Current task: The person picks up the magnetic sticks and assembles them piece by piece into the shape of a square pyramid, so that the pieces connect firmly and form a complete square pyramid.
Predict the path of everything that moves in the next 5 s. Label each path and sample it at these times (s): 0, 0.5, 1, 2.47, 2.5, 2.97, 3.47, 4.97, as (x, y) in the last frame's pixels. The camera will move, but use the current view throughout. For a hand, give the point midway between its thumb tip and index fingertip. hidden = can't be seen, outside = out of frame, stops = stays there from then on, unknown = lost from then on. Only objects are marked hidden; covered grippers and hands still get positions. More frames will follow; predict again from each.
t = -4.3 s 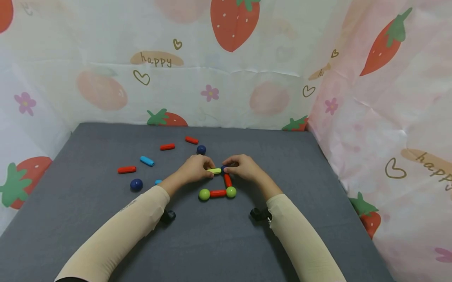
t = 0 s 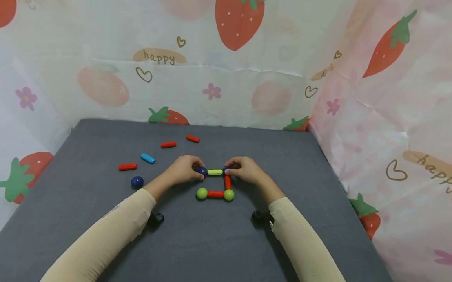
light blue magnetic stick: hidden hidden hidden (165, 182) (165, 182) (169, 181) (181, 178) (200, 180)
left hand: (204, 170) (204, 170) (201, 170) (169, 182) (169, 182) (172, 180) (181, 177) (200, 179)
right hand: (222, 167) (213, 170) stops

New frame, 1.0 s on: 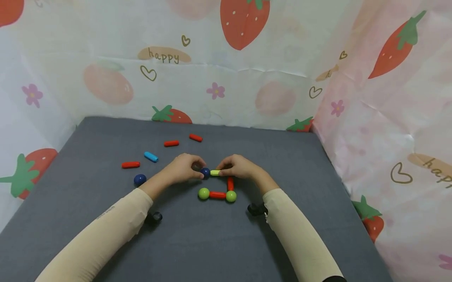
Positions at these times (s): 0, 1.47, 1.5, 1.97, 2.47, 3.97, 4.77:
light blue magnetic stick: hidden (167, 181) (167, 181) (171, 179) (183, 177) (202, 179) (204, 180)
left hand: (204, 169) (171, 181) (171, 181) (174, 178) (184, 176) (202, 178) (203, 179)

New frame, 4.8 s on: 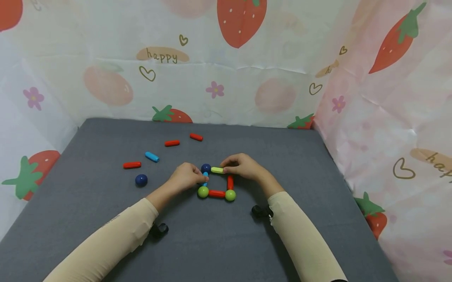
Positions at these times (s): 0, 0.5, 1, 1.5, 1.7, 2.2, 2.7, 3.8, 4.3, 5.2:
red magnetic stick: (132, 165) (132, 165) (132, 165) (132, 165) (132, 165) (134, 164) (133, 165) (161, 155) (187, 172) (203, 184)
left hand: (204, 178) (204, 178) (203, 177) (186, 170) (167, 165) (143, 160) (141, 163) (166, 156) (190, 171) (204, 183)

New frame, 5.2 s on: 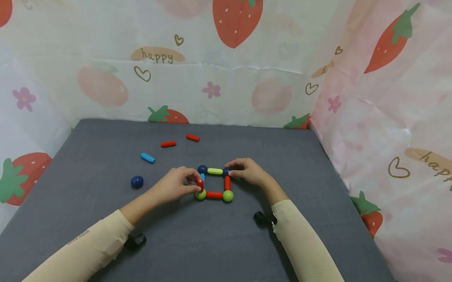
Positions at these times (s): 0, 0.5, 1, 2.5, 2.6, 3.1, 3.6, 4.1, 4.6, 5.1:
yellow-green magnetic stick: (215, 171) (215, 171) (215, 171) (212, 170) (212, 170) (211, 171) (205, 171) (201, 174) (201, 178) (201, 178)
dark blue magnetic ball: (203, 170) (203, 170) (203, 170) (200, 171) (200, 171) (199, 172) (196, 178) (197, 185) (200, 191) (199, 191)
light blue magnetic stick: (202, 177) (202, 177) (202, 177) (200, 181) (200, 181) (201, 183) (206, 186) (210, 189) stops
red magnetic stick: (200, 185) (200, 185) (201, 186) (203, 188) (203, 188) (205, 188) (216, 187) (224, 185) stops
left hand: (201, 184) (200, 182) (199, 165) (201, 169) (201, 169) (200, 170) (196, 176) (197, 182) (198, 187) (193, 177)
right hand: (224, 168) (224, 168) (224, 168) (227, 181) (226, 183) (228, 184) (229, 173) (226, 166) stops

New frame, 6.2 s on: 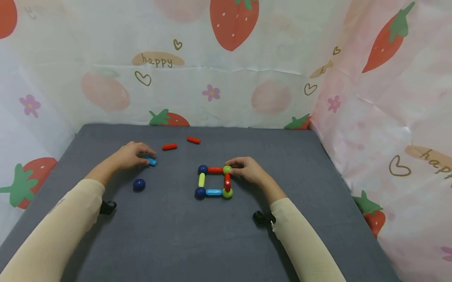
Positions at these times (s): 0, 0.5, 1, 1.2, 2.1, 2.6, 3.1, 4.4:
light blue magnetic stick: (150, 161) (150, 161) (152, 153) (157, 151) (197, 177) (200, 184) stops
left hand: (156, 157) (156, 160) (157, 154) (162, 153) (198, 177) (201, 183) (200, 180) (203, 167)

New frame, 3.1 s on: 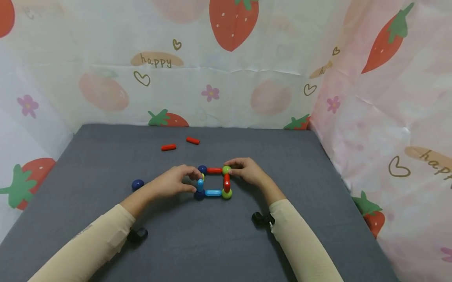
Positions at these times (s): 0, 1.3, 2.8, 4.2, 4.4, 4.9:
yellow-green magnetic stick: (202, 177) (201, 178) (205, 191) (216, 191) stops
dark blue magnetic ball: (200, 194) (201, 195) (216, 202) (229, 192) stops
light blue magnetic stick: (213, 193) (215, 193) (225, 190) (227, 178) stops
red magnetic stick: (227, 186) (228, 186) (233, 176) (228, 163) stops
light blue magnetic stick: (200, 185) (201, 186) (216, 192) (231, 183) stops
left hand: (199, 181) (202, 168) (197, 180) (200, 188) (200, 179) (186, 137)
right hand: (224, 166) (225, 165) (228, 178) (222, 166) stops

